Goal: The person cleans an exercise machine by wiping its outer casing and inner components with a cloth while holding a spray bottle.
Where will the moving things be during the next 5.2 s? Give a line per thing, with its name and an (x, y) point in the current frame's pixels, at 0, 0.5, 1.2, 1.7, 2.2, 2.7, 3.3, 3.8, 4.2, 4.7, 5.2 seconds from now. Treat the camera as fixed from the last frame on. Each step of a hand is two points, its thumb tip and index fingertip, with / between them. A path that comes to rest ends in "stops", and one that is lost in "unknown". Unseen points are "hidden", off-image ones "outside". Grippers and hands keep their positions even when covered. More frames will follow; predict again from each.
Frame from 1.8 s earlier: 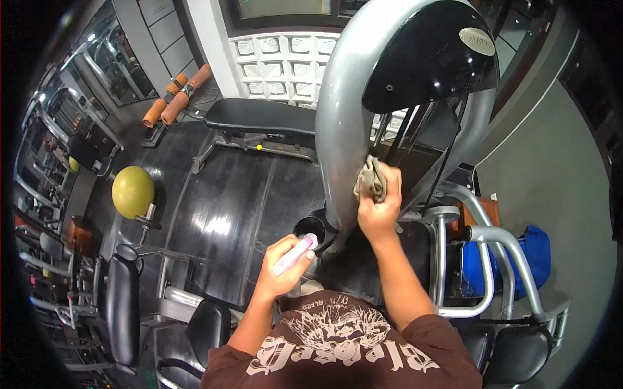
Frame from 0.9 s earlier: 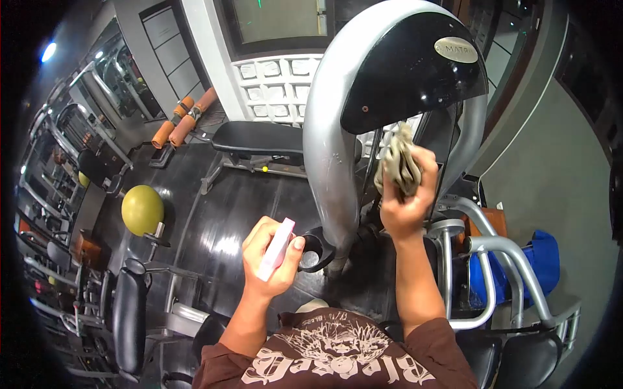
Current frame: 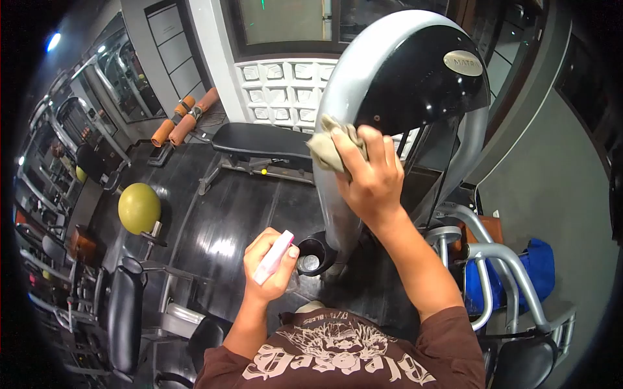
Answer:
spray bottle with pink nozzle: (274, 258) (269, 257) (248, 190) (266, 129) (295, 146) (297, 143) (296, 148) stops
beige cleaning cloth: (333, 145) (318, 200) (341, 106) (357, 89) (414, 25) (385, 30) (340, 96) (411, 14) (350, 72) (368, 44) (431, 12)
left hand: (296, 248)/(290, 245) (292, 248)/(288, 245) (277, 183)/(270, 181) (295, 124)/(283, 117) (323, 153)/(309, 137) (325, 158)/(307, 141) (325, 157)/(308, 140) (323, 156)/(307, 141) (325, 156)/(309, 143) (324, 157)/(309, 146) (325, 157)/(309, 148)
right hand: (344, 161)/(335, 132) (332, 205)/(318, 190) (343, 136)/(342, 104) (362, 110)/(354, 78) (404, 28)/(414, 19) (382, 35)/(386, 23) (337, 120)/(328, 94) (401, 12)/(414, 10) (350, 83)/(349, 60) (360, 50)/(371, 35) (419, 10)/(433, 11)

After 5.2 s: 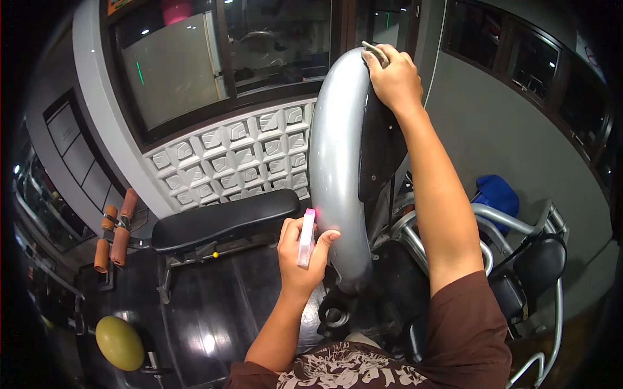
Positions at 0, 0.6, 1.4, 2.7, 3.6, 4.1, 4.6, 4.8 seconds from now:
spray bottle with pink nozzle: (306, 238) (305, 238) (303, 236) (305, 238) (302, 240) (321, 257) stops
beige cleaning cloth: (375, 54) (366, 142) (343, 80) (351, 41) (357, 80) (374, 71) (370, 186) (409, 81)
left hand: (338, 232)/(315, 230) (337, 231)/(315, 230) (338, 231)/(314, 227) (338, 231)/(314, 226) (334, 231)/(312, 232) (345, 240)/(326, 245) stops
right hand: (366, 55)/(374, 51) (363, 155)/(361, 131) (340, 90)/(338, 77) (342, 47)/(347, 41) (354, 90)/(352, 77) (369, 76)/(371, 65) (378, 189)/(377, 181) (405, 80)/(405, 71)

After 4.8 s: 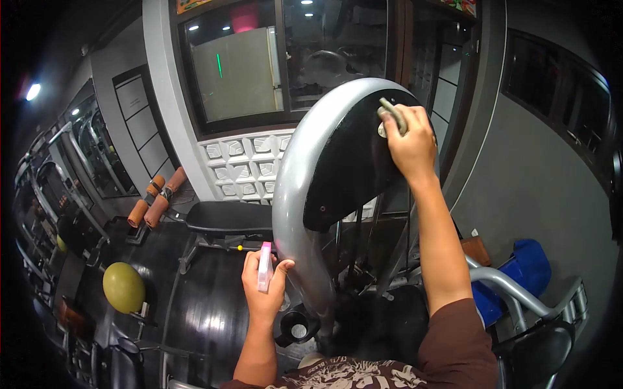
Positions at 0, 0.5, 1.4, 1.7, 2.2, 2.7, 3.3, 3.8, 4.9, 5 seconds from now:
spray bottle with pink nozzle: (265, 266) (266, 270) (270, 269) (269, 268) (296, 296) (266, 296) (265, 290) (256, 289) (270, 267) (270, 264)
beige cleaning cloth: (392, 115) (339, 155) (393, 106) (306, 218) (434, 148) (299, 237) (354, 148) (397, 90) (321, 186) (366, 118)
left hand: (291, 260)/(273, 259) (292, 261)/(274, 260) (291, 261)/(275, 260) (292, 261)/(275, 261) (323, 281)/(305, 282) (296, 272)/(279, 280) (291, 277)/(276, 280) (282, 277)/(267, 279) (287, 261)/(276, 256) (288, 257)/(276, 253)
right hand: (385, 114)/(391, 105) (338, 164)/(342, 150) (387, 104)/(394, 102) (315, 237)/(310, 228) (428, 144)/(430, 140) (308, 253)/(301, 242) (353, 164)/(358, 149) (392, 89)/(398, 87) (333, 193)/(333, 186) (360, 128)/(364, 111)

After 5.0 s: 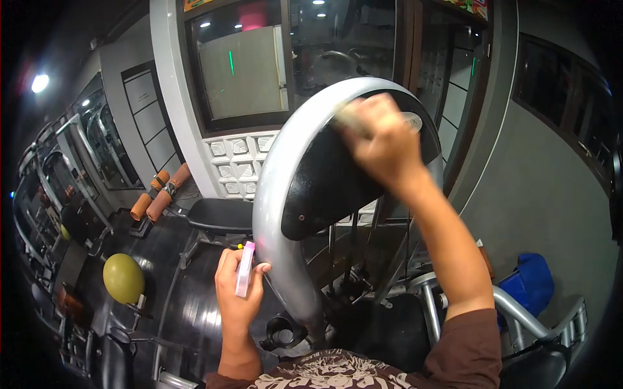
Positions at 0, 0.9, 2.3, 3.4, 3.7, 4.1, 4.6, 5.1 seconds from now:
spray bottle with pink nozzle: (245, 269) (248, 273) (248, 273) (232, 311) (224, 331) (215, 326) (210, 307) (209, 293)
beige cleaning cloth: (351, 118) (388, 90) (353, 115) (385, 126) (278, 205) (387, 112) (352, 149) (293, 197)
left hand: (265, 264)/(251, 259) (263, 266)/(253, 264) (265, 266)/(255, 264) (257, 303)/(246, 303) (252, 325)/(241, 324) (240, 321)/(234, 316) (237, 309)/(228, 301) (238, 297)/(226, 286)
right hand: (346, 129)/(349, 111) (384, 91)/(391, 83) (346, 120)/(350, 108) (375, 132)/(384, 117) (286, 222)/(273, 209) (379, 110)/(387, 100) (348, 161)/(351, 138) (301, 213)/(283, 193)

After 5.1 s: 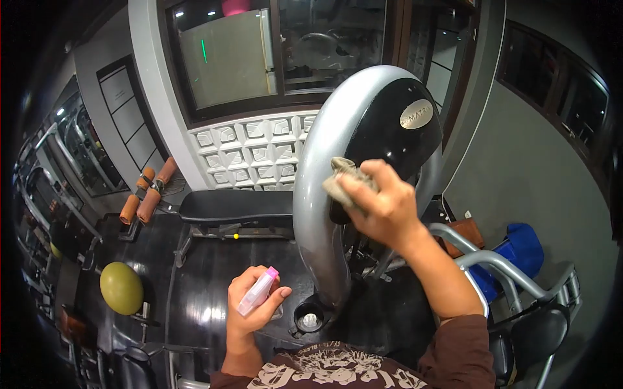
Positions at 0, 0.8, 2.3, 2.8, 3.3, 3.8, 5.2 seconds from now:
spray bottle with pink nozzle: (257, 293) (242, 295) (218, 336) (258, 338) (292, 336) (276, 334) (252, 330)
beige cleaning cloth: (346, 181) (384, 115) (321, 287) (329, 263) (360, 320) (315, 328) (326, 320)
left hand: (289, 290)/(275, 282) (273, 294)/(260, 287) (241, 339)/(233, 332) (272, 341)/(268, 337) (305, 339)/(297, 337) (290, 336)/(285, 334) (266, 330)/(261, 331)
right hand: (351, 196)/(340, 178) (374, 120)/(381, 104) (319, 291)/(311, 283) (322, 264)/(326, 254) (353, 320)/(358, 313) (312, 337)/(313, 325) (322, 325)/(326, 314)

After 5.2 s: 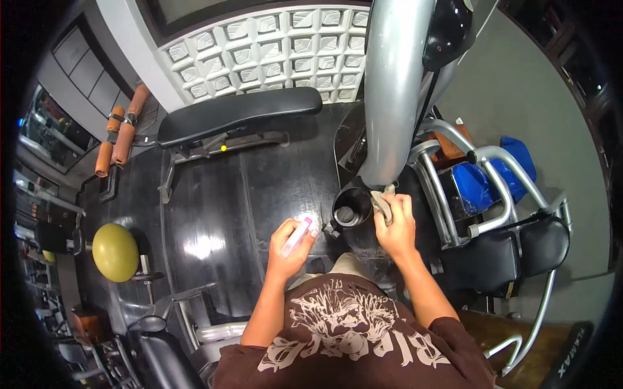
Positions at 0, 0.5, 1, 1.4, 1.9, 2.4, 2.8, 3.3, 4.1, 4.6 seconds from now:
spray bottle with pink nozzle: (296, 236) (289, 236) (286, 247) (281, 255) (281, 252) (287, 253) (294, 255) (291, 248) (286, 241) (300, 242)
beige cleaning cloth: (383, 204) (359, 196) (321, 235) (341, 187) (342, 187) (330, 224) (329, 202) (336, 190) (353, 184) (366, 217)
left hand: (314, 231)/(308, 235) (308, 231)/(302, 233) (303, 240)/(298, 244) (299, 247)/(292, 250) (299, 246)/(293, 248) (304, 246)/(298, 248) (311, 248)/(305, 250) (310, 243)/(304, 245) (307, 235)/(300, 239) (319, 236)/(313, 238)
right hand: (378, 211)/(383, 196) (360, 211)/(360, 192) (322, 240)/(320, 233) (347, 201)/(344, 187) (349, 198)/(347, 183) (337, 240)/(334, 230) (338, 217)/(335, 205) (343, 206)/(340, 190) (367, 199)/(358, 184) (375, 230)/(369, 211)

